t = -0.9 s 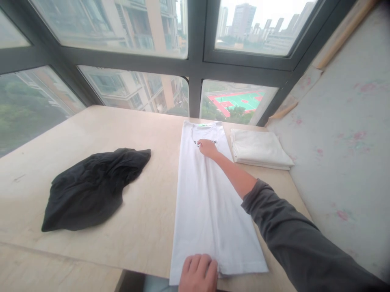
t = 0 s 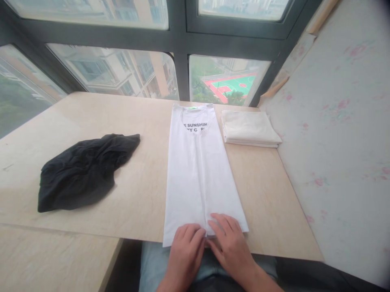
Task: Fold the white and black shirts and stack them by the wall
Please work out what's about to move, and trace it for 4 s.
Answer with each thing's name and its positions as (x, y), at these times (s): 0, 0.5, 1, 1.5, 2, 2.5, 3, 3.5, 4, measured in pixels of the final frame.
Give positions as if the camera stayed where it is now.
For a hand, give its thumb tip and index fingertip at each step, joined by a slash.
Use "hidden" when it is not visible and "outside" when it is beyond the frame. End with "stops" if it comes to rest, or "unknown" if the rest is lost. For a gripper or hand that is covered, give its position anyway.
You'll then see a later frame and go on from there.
left hand: (201, 238)/(207, 235) (198, 236)/(202, 234) (200, 242)/(205, 239) (200, 239)/(208, 230) (212, 226)/(216, 220) (214, 234)/(217, 231) (214, 231)/(216, 226) (211, 240)/(217, 222) (207, 253)/(206, 225)
right hand: (213, 236)/(209, 224) (221, 226)/(215, 219) (221, 238)/(213, 233) (222, 230)/(211, 228) (222, 233)/(217, 221) (251, 227)/(240, 218) (247, 226)/(238, 215) (249, 233)/(239, 225) (213, 251)/(206, 224)

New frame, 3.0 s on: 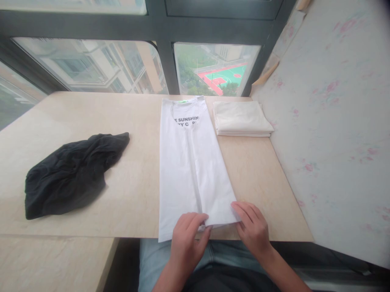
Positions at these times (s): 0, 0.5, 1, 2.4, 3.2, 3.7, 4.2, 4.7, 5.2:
white sleeveless shirt with black lettering: (194, 164) (194, 165) (194, 167) (190, 189) (190, 166) (190, 164) (192, 170) (194, 179) (194, 179)
left hand: (207, 224)/(208, 219) (205, 232)/(210, 215) (203, 244)/(200, 218) (132, 263)/(138, 242) (156, 157)/(155, 147) (188, 168)/(188, 158) (189, 176)/(189, 162) (183, 194)/(179, 180) (163, 235)/(172, 227)
right hand: (240, 215)/(230, 206) (242, 222)/(233, 215) (209, 242)/(200, 217) (255, 214)/(244, 205) (216, 146)/(214, 137) (199, 161)/(192, 155) (198, 170)/(193, 161) (213, 185)/(212, 173) (241, 222)/(224, 218)

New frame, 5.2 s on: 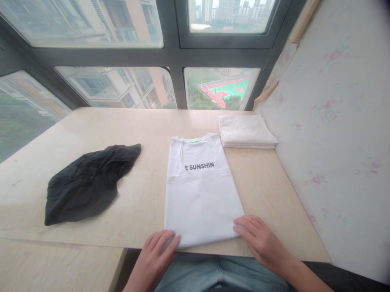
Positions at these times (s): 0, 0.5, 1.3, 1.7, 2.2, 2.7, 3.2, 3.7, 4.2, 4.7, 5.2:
white sleeveless shirt with black lettering: (202, 190) (202, 191) (203, 192) (210, 215) (203, 185) (202, 184) (203, 187) (206, 196) (207, 197) (211, 191) (243, 123)
left hand: (172, 248)/(181, 239) (168, 251)/(175, 242) (163, 250)/(170, 242) (147, 271)/(151, 252) (167, 162)/(164, 154) (193, 175)/(189, 161) (192, 179)/(188, 166) (171, 198)/(163, 189) (180, 191)/(179, 194) (185, 184)/(182, 182) (218, 120)/(216, 120)
right hand: (251, 236)/(234, 231) (255, 232)/(241, 225) (256, 234)/(247, 231) (283, 237)/(277, 238) (230, 150)/(226, 149) (212, 166)/(209, 157) (212, 172)/(211, 162) (242, 190)/(243, 179) (237, 187)/(237, 189) (245, 179)/(242, 178) (278, 115)/(276, 115)

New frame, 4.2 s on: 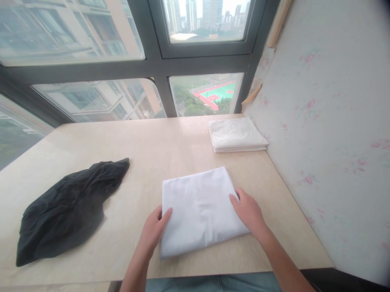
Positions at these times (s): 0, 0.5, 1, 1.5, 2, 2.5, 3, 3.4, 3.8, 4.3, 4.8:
white sleeveless shirt with black lettering: (202, 209) (204, 204) (231, 129) (233, 128) (234, 129) (233, 131) (236, 132) stops
black sleeveless shirt with NICE logo: (68, 209) (68, 209) (68, 209) (68, 209) (68, 209) (68, 209) (68, 209) (97, 198) (172, 189) (179, 190) (178, 190)
left hand: (172, 207)/(172, 209) (176, 200)/(174, 196) (205, 128)/(205, 128) (216, 134)/(208, 130) (216, 139)/(209, 131) (215, 141)/(210, 136) (133, 175)/(125, 170) (124, 199)/(117, 194) (181, 204)/(179, 193) (180, 212)/(181, 202) (174, 216)/(178, 199)
right hand: (232, 195)/(233, 197) (239, 187)/(236, 186) (264, 118)/(263, 118) (253, 131)/(251, 126) (254, 136)/(256, 131) (243, 124)/(245, 120) (243, 152)/(237, 152) (220, 189)/(215, 192) (209, 189)/(205, 180) (214, 190)/(205, 182) (210, 196)/(206, 188)

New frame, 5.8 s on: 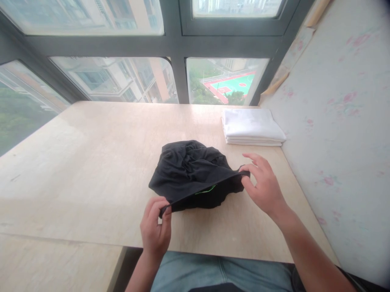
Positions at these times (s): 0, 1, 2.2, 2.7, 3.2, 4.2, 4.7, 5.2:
black sleeveless shirt with NICE logo: (194, 174) (195, 184) hidden (177, 178) (186, 185) (183, 179) (183, 175) (181, 176)
left hand: (166, 208)/(170, 208) (146, 201)/(147, 199) unknown
right hand: (246, 175)/(239, 174) (260, 170)/(260, 171) unknown

